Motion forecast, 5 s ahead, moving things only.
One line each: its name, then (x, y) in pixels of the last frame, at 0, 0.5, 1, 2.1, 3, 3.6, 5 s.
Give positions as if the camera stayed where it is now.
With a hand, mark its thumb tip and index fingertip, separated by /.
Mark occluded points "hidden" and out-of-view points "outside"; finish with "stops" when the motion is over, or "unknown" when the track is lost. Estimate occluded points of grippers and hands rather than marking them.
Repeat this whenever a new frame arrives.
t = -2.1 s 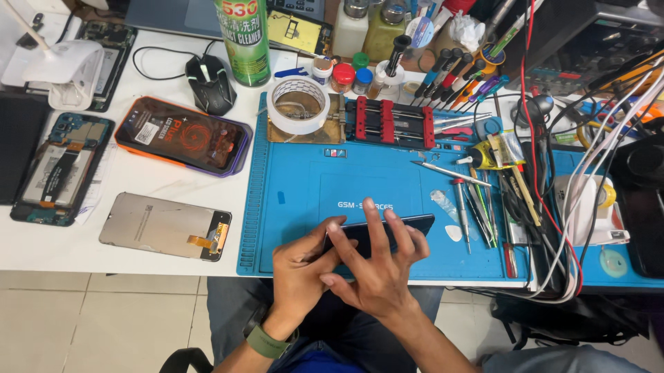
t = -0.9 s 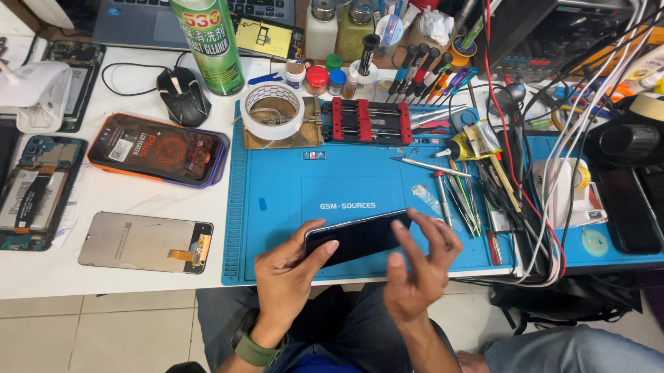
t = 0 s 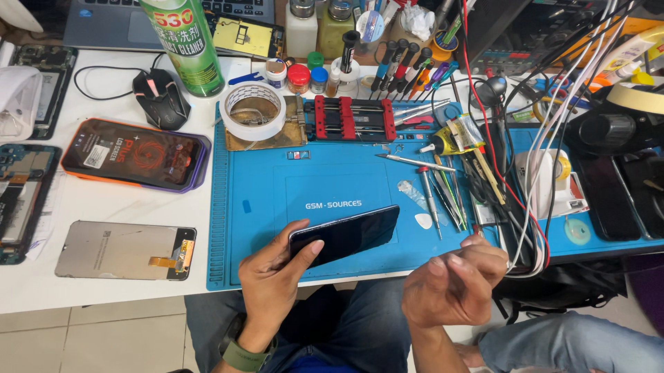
right hand: (440, 264)/(449, 266) (343, 247)/(361, 215) (356, 249)/(369, 220) (361, 248)/(368, 222) (357, 246)/(364, 217) (371, 239)/(378, 213) (355, 262)/(356, 217)

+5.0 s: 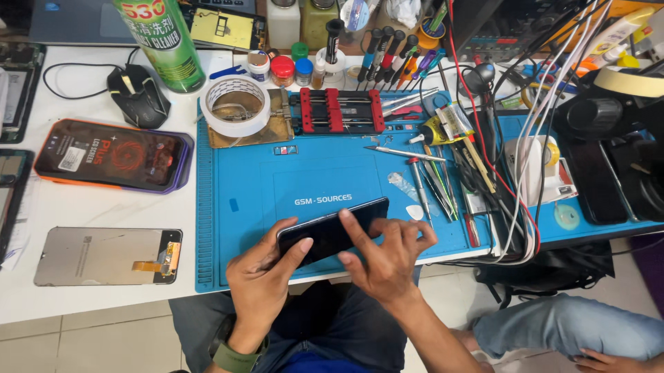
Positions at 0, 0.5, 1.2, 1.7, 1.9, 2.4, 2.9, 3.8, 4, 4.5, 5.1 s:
black smartphone: (332, 231) (331, 232) (345, 250) (341, 249) (342, 251) (344, 253) (344, 255) (343, 255) stops
left hand: (306, 242)/(293, 218) (302, 239)/(290, 215) (340, 257)/(335, 244) (339, 261)/(333, 252) (338, 261)/(337, 246) (342, 262)/(335, 236) (342, 261)/(337, 252) (335, 262)/(338, 248) (340, 262)/(336, 236) (338, 262)/(333, 245) (338, 258)/(335, 246)
right hand: (345, 257)/(345, 211) (392, 217)/(421, 178) (338, 256)/(339, 217) (331, 295)/(314, 236) (340, 294)/(321, 239) (326, 274)/(324, 223) (349, 258)/(349, 215) (326, 298)/(314, 239) (332, 280)/(318, 224) (332, 277)/(325, 221) (336, 266)/(334, 212)

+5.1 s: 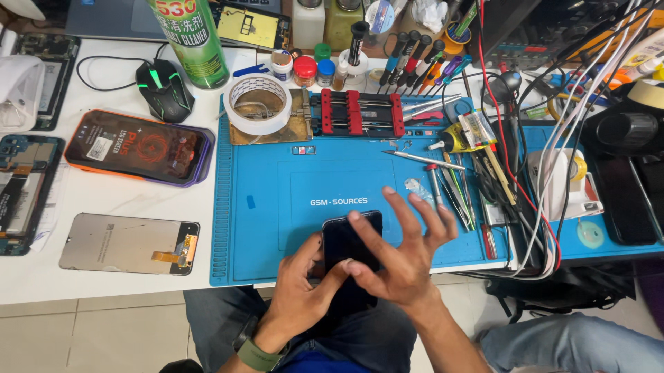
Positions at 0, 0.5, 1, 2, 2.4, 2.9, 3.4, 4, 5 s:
black smartphone: (352, 257) (350, 223) (356, 233) (360, 236) stops
left hand: (351, 261)/(348, 249) (340, 233)/(317, 214) (340, 240)/(329, 211) (339, 247)/(329, 220) (342, 248)/(335, 221) (341, 250)/(330, 221) (341, 248)/(334, 221) (340, 249)/(331, 223) (339, 251)/(327, 222)
right hand: (350, 269)/(350, 215) (389, 233)/(405, 179) (359, 256)/(366, 217) (324, 277)/(322, 223) (323, 289)/(316, 237) (322, 283)/(319, 232) (363, 281)/(345, 242) (353, 266)/(349, 227) (324, 264)/(330, 222)

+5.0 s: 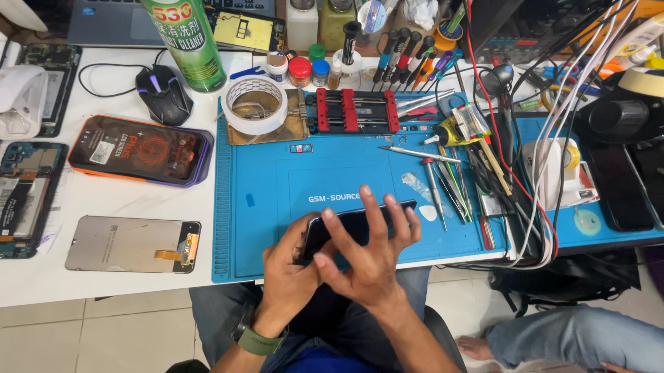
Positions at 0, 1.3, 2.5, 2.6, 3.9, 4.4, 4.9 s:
black smartphone: (359, 230) (352, 229) (353, 227) (353, 228) (350, 224) (349, 264) (341, 251)
left hand: (335, 243)/(323, 215) (326, 241)/(316, 214) (329, 240)/(314, 213) (329, 240)/(315, 214) (326, 236)/(314, 207) (347, 271)/(344, 239) (339, 267)/(336, 236)
right hand: (320, 255)/(324, 214) (305, 264)/(307, 218) (398, 232)/(399, 208) (388, 230)/(393, 205) (412, 207)/(420, 183) (356, 231)/(352, 189) (330, 267)/(330, 231)

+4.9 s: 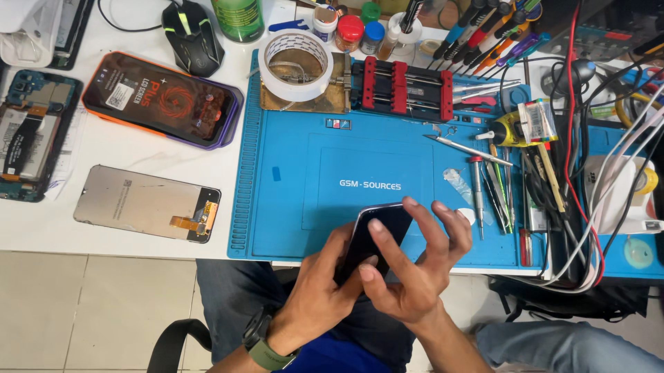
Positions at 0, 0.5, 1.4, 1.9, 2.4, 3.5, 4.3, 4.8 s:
right hand: (367, 267)/(370, 226) (359, 265)/(354, 228) (369, 290)/(355, 245) (397, 285)/(387, 234) (377, 267)/(384, 219) (369, 266)/(398, 228) (414, 253)/(413, 213) (423, 263)/(416, 222)

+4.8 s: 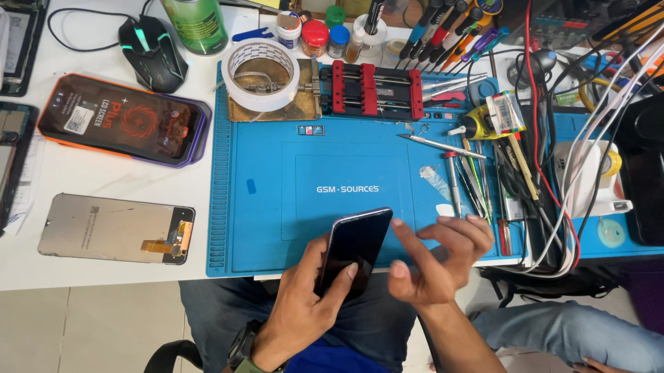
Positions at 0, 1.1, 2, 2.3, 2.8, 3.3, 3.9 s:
black smartphone: (354, 256) (352, 255) (317, 230) (304, 219) (296, 220) (342, 278) (352, 295)
left hand: (351, 270)/(345, 235) (351, 268)/(344, 232) (314, 233)/(300, 204) (301, 224)/(281, 207) (293, 222)/(273, 202) (279, 248)/(369, 227) (358, 311)/(367, 264)
right hand: (400, 267)/(392, 225) (391, 263)/(403, 219) (383, 325)/(379, 252) (391, 333)/(395, 290) (354, 341)/(355, 289) (348, 372)/(327, 311) (387, 285)/(350, 212)

